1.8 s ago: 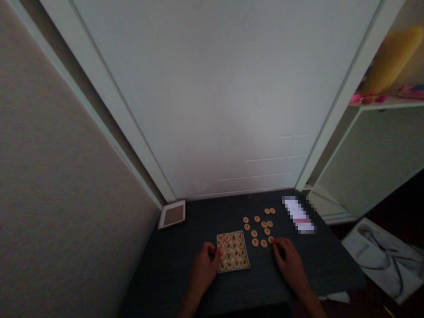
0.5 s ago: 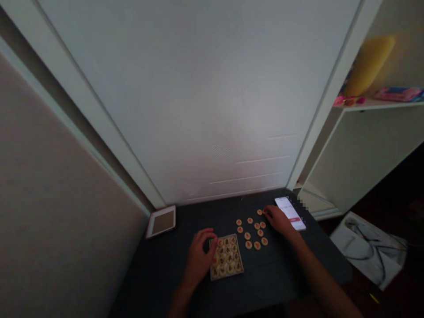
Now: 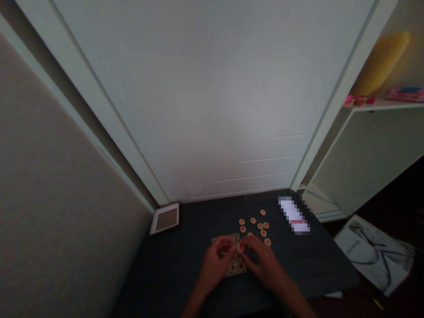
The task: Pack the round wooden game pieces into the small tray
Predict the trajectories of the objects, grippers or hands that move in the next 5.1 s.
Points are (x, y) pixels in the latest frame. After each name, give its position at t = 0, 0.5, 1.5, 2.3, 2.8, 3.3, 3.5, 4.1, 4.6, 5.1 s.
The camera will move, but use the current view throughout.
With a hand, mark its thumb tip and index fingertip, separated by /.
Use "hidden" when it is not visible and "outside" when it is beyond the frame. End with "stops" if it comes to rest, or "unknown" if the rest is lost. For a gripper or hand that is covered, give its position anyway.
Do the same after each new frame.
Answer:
round wooden game piece: (240, 248) (231, 249) (220, 244) (222, 242) hidden hidden hidden hidden hidden hidden
left hand: (235, 247)/(234, 244) (227, 248)/(229, 250) (218, 241)/(221, 241) (224, 245)/(227, 242) (228, 243)/(230, 241) (229, 243)/(231, 241) (229, 243)/(232, 241) (230, 240)/(233, 236) (240, 223)/(241, 221) (245, 224)/(244, 218)
right hand: (245, 256)/(239, 248) (236, 257)/(230, 250) (238, 251)/(234, 247) (231, 246)/(227, 244) (241, 246)/(236, 241) (270, 251)/(267, 244) (269, 251)/(265, 245) (272, 250)/(268, 244) (273, 247)/(269, 242) (271, 245)/(268, 240)

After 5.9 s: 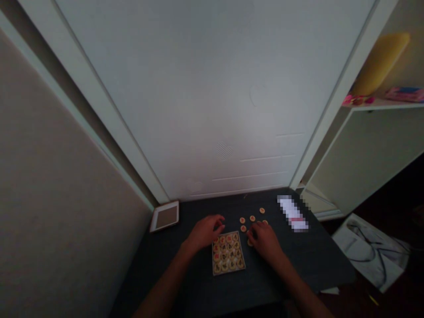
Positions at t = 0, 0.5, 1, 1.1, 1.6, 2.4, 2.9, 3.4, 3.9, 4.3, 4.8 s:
round wooden game piece: (249, 233) (249, 229) (235, 237) stops
round wooden game piece: (262, 210) (262, 210) (262, 210) (262, 210) (262, 210) (262, 211) (246, 234) (248, 248) (243, 256) (221, 266) (218, 269)
left hand: (223, 227)/(226, 222) (230, 240)/(232, 236) (229, 238)/(231, 237) (230, 239)/(231, 237) (222, 244)/(224, 237) (229, 241)/(231, 236) (219, 243)/(221, 242) (239, 243)/(240, 237) (222, 247)/(226, 245) (213, 267)/(214, 270) (213, 266)/(214, 269)
right hand: (250, 232)/(251, 236) (249, 231)/(247, 231) (237, 241)/(235, 241) (237, 240)/(235, 240) (255, 233)/(251, 230) (263, 211)/(260, 209) (246, 238)/(243, 233) (249, 252)/(245, 244) (244, 261)/(242, 256) (223, 271)/(221, 271) (223, 272)/(216, 272)

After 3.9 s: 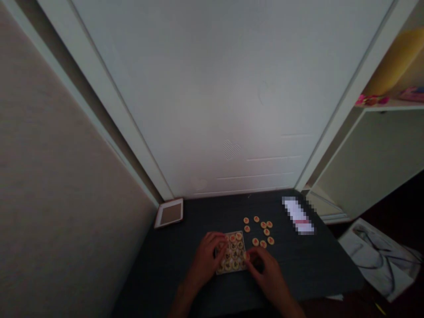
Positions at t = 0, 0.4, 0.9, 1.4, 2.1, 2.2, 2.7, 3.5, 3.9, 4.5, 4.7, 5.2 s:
round wooden game piece: (246, 256) (224, 265) (220, 268) stops
round wooden game piece: (255, 241) (255, 241) (255, 241) (255, 241) (255, 241) (255, 241) (256, 240) (236, 229) (234, 233) (229, 249) (227, 250) (225, 250)
left hand: (225, 246)/(229, 244) (216, 266)/(217, 268) (217, 265)/(218, 268) (218, 255)/(215, 256) (246, 222)/(247, 219) (248, 220)/(249, 217) (257, 243)/(263, 243) (240, 232)/(241, 229) (236, 236)/(239, 230) (216, 240)/(217, 235) (216, 248)/(217, 240) (217, 251)/(219, 245)
right hand: (247, 261)/(246, 257) (227, 270)/(224, 270) (227, 271)/(219, 271) (255, 249)/(249, 244) (270, 252)/(267, 245) (271, 252)/(267, 244) (271, 247)/(268, 239) (256, 242)/(253, 235) (237, 237)/(235, 232) (229, 249)/(227, 245) (227, 249)/(226, 251) (232, 257)/(224, 252)

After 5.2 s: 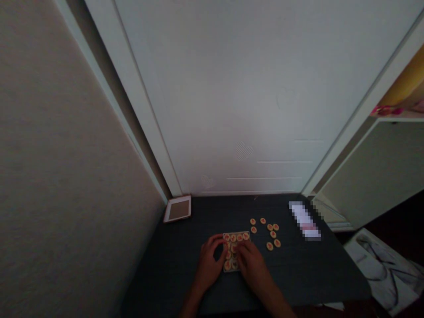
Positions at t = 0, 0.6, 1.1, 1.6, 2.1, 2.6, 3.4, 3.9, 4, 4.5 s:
left hand: (226, 248)/(228, 243) (226, 250)/(228, 244) (228, 241)/(228, 232) (232, 242)/(231, 231) (227, 244)/(228, 235) (227, 252)/(230, 247) (226, 261)/(231, 256) (229, 252)/(233, 244) (233, 248)/(236, 242) (235, 244)/(237, 241)
right hand: (241, 256)/(233, 250) (243, 256)/(233, 247) (248, 244)/(243, 239) (244, 241)/(241, 237) (240, 252)/(234, 247) (239, 254)/(233, 249) (238, 252)/(234, 249) (245, 251)/(241, 248) (250, 251)/(247, 248) (281, 255)/(278, 248)

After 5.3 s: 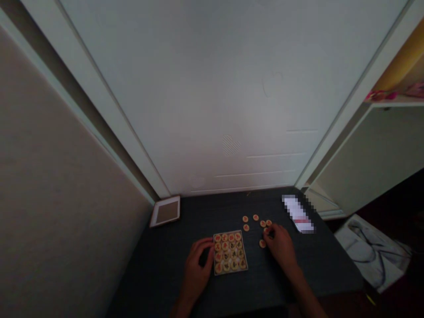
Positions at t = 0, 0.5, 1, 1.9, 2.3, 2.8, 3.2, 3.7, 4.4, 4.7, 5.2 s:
round wooden game piece: (266, 231) (249, 247) (241, 257) (252, 237) (255, 231) stops
round wooden game piece: (246, 227) (246, 227) (246, 227) (246, 228) (239, 245) (237, 253) (236, 251) (226, 258) stops
left hand: (213, 249)/(215, 245) (239, 249)/(239, 242) (241, 253)/(244, 253) (217, 245)/(219, 245) (235, 248)/(236, 244) (239, 254)/(244, 251) (230, 252)/(231, 250) (212, 252)/(213, 247) (221, 252)/(215, 236) (220, 251)/(215, 235) (211, 243)/(211, 238)
right hand: (266, 231)/(267, 234) (252, 255)/(248, 249) (242, 264)/(238, 253) (248, 229)/(245, 228) (244, 252)/(241, 246) (239, 261)/(235, 251) (240, 261)/(236, 250) (230, 262)/(226, 259) (251, 250)/(246, 243) (265, 229)/(262, 223) (254, 217)/(253, 218)

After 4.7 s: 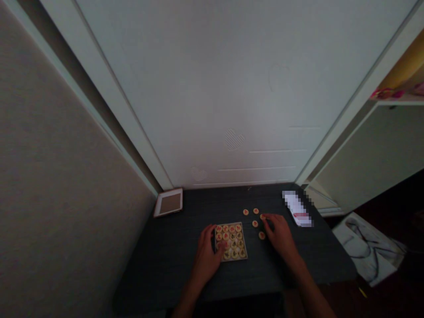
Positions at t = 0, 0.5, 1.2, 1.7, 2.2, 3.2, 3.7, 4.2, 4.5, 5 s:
round wooden game piece: (256, 210) (254, 211) (240, 241) (240, 240) (240, 238) (253, 236) (253, 234) (243, 232) (238, 232) (233, 235)
left hand: (221, 241)/(216, 227) (212, 233)/(213, 229) (240, 240)/(241, 238) (240, 244)/(243, 237) (238, 242)/(241, 239) (232, 229)/(235, 226) (238, 229)/(240, 226) (234, 228)/(235, 226) (228, 227)/(232, 226) (218, 234)/(221, 230)
right hand: (265, 222)/(262, 216) (254, 211)/(253, 211) (241, 248)/(236, 238) (242, 246)/(239, 237) (241, 240)/(240, 238) (254, 236)/(252, 236) (254, 236)/(251, 231) (244, 231)/(240, 228) (238, 233)/(235, 229) (235, 236)/(232, 236)

